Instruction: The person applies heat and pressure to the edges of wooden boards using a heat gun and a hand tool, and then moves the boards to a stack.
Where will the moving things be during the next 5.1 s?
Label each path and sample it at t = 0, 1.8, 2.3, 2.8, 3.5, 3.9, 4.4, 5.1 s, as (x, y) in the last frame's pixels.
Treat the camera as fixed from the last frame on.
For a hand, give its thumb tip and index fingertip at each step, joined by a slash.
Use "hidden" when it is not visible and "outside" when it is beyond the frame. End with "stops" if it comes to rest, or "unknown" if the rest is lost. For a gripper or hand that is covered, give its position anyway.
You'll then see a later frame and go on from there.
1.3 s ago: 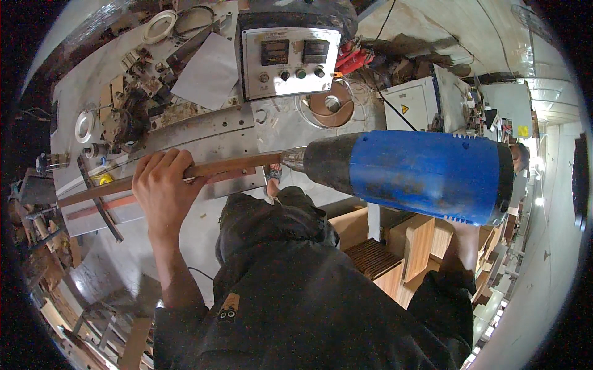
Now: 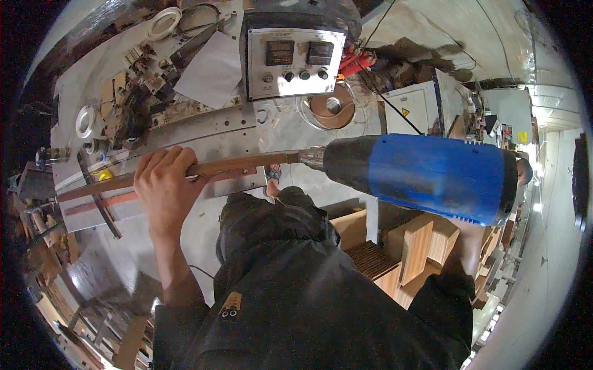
blue heat gun: (422, 176) (436, 170) (416, 166) (454, 129) (438, 102) (377, 73) (318, 34) (313, 12)
brown wooden board: (208, 168) (211, 164) (211, 166) (213, 169) (214, 164) (218, 153) (215, 151) (208, 161)
left hand: (203, 170)/(186, 167) (209, 167)/(186, 165) (208, 169)/(185, 166) (201, 173)/(186, 171) (196, 174)/(185, 170) (190, 170)/(179, 164) (190, 163)/(179, 157) (201, 170)/(191, 165)
right hand: (434, 197)/(451, 171) (444, 198)/(459, 175) (435, 190)/(451, 169) (445, 156)/(453, 148) (427, 115)/(427, 118) (371, 78)/(370, 82) (319, 35)/(309, 39) (376, 69)/(366, 66)

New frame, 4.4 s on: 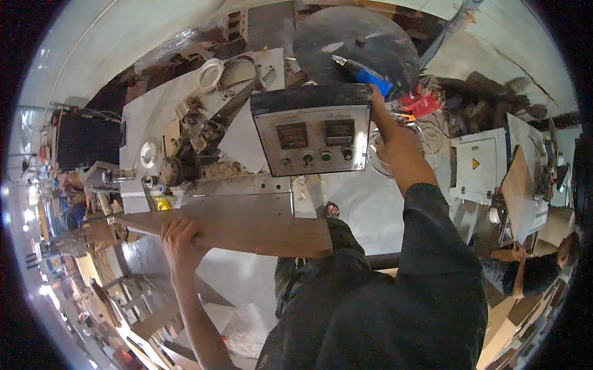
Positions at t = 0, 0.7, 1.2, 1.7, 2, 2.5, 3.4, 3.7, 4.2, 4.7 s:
blue heat gun: (371, 80) (331, 79) hidden hidden hidden hidden hidden hidden hidden hidden
brown wooden board: (227, 231) (217, 242) (214, 250) stops
left hand: (206, 238)/(197, 235) (213, 245)/(202, 245) (219, 249)/(203, 247) (223, 250)/(203, 245) (222, 248)/(201, 246) (219, 249)/(200, 247) (214, 247)/(201, 248) (216, 247)/(201, 247) stops
right hand: (369, 83)/(360, 88) (402, 154)/(396, 145) (301, 262)/(276, 262) (302, 262)/(275, 261) (299, 265)/(273, 261) (302, 266)/(278, 258) (301, 269)/(279, 263) (303, 270)/(279, 261) (299, 267)/(279, 263) (282, 261)/(285, 251)

